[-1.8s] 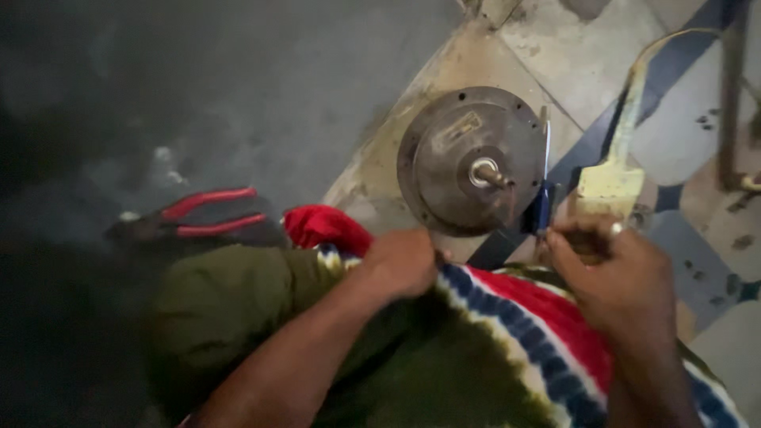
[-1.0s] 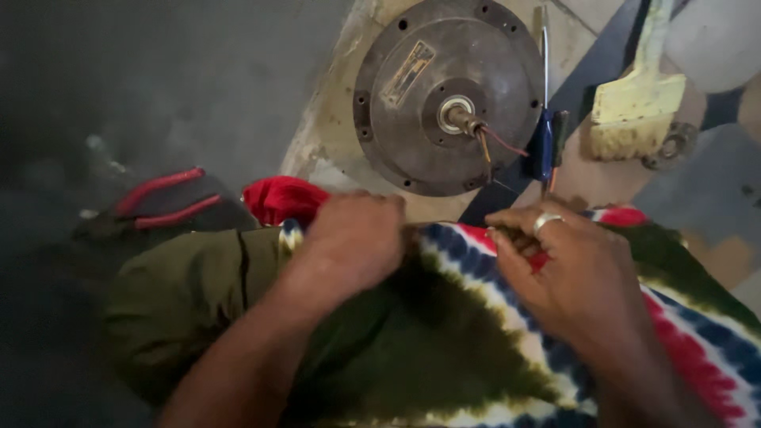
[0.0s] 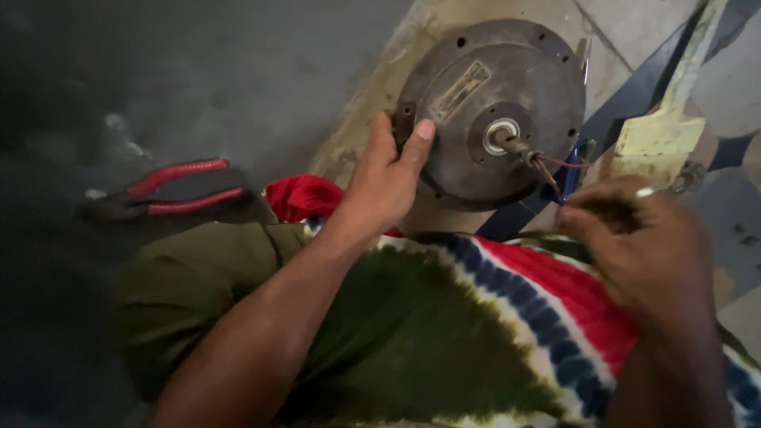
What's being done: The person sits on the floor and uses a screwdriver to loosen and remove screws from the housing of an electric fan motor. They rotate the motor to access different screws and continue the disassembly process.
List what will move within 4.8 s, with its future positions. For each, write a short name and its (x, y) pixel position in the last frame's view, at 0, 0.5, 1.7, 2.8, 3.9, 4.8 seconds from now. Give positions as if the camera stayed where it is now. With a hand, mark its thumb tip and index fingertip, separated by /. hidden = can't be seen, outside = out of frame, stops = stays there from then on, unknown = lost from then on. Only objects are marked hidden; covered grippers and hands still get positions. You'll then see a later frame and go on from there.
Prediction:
round grey fan motor: (490, 114) (494, 90) (517, 59) (518, 69) (513, 80) (510, 104)
left hand: (430, 124)/(412, 131) (436, 102)/(416, 120) (471, 118)/(441, 87) (492, 124)/(465, 88) (471, 99)/(454, 88) (447, 102)/(423, 66)
right hand: (567, 214)/(573, 205) (499, 294)/(502, 272) (514, 297)/(522, 279) (482, 287)/(498, 274) (566, 199)/(569, 189) (591, 197)/(605, 194)

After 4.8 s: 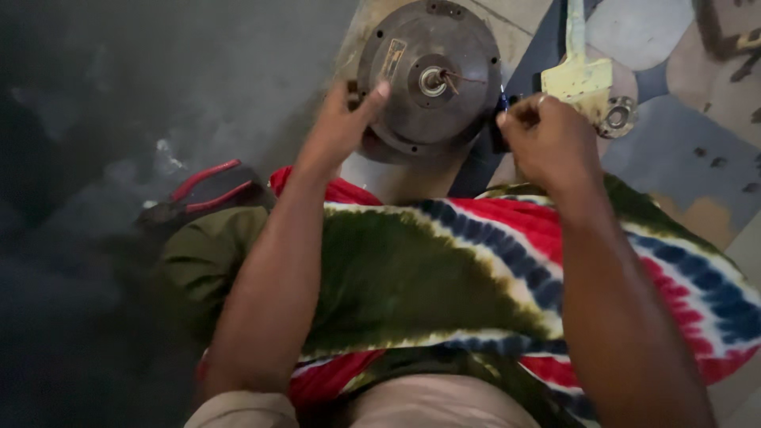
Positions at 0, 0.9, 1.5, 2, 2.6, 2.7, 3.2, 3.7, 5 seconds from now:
round grey fan motor: (428, 78) (438, 95) (435, 91) (440, 92) (436, 63) (434, 63) (422, 68) stops
left hand: (382, 86)/(364, 76) (371, 78)/(373, 81) (365, 70)/(375, 83) (375, 64)/(371, 68) (367, 45)/(362, 52) (366, 43)/(361, 52) (362, 46)/(357, 56) (362, 48)/(356, 58) (363, 53)/(357, 63)
right hand: (502, 118)/(516, 118) (502, 107)/(495, 117) (499, 104)/(492, 112) (531, 86)/(527, 75) (444, 155)/(447, 148) (437, 154)/(441, 144) (422, 149)/(422, 138) stops

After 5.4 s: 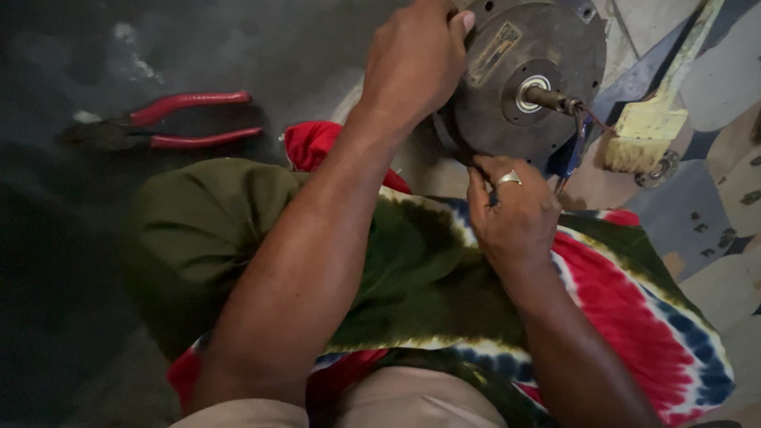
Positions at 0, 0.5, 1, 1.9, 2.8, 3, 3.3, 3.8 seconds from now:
left hand: (467, 13)/(453, 17) (467, 12)/(455, 18) (468, 15)/(453, 18) (463, 20)/(454, 30) (453, 30)/(445, 42) (454, 32)/(446, 40) (453, 34)/(447, 44) (454, 36)/(447, 48)

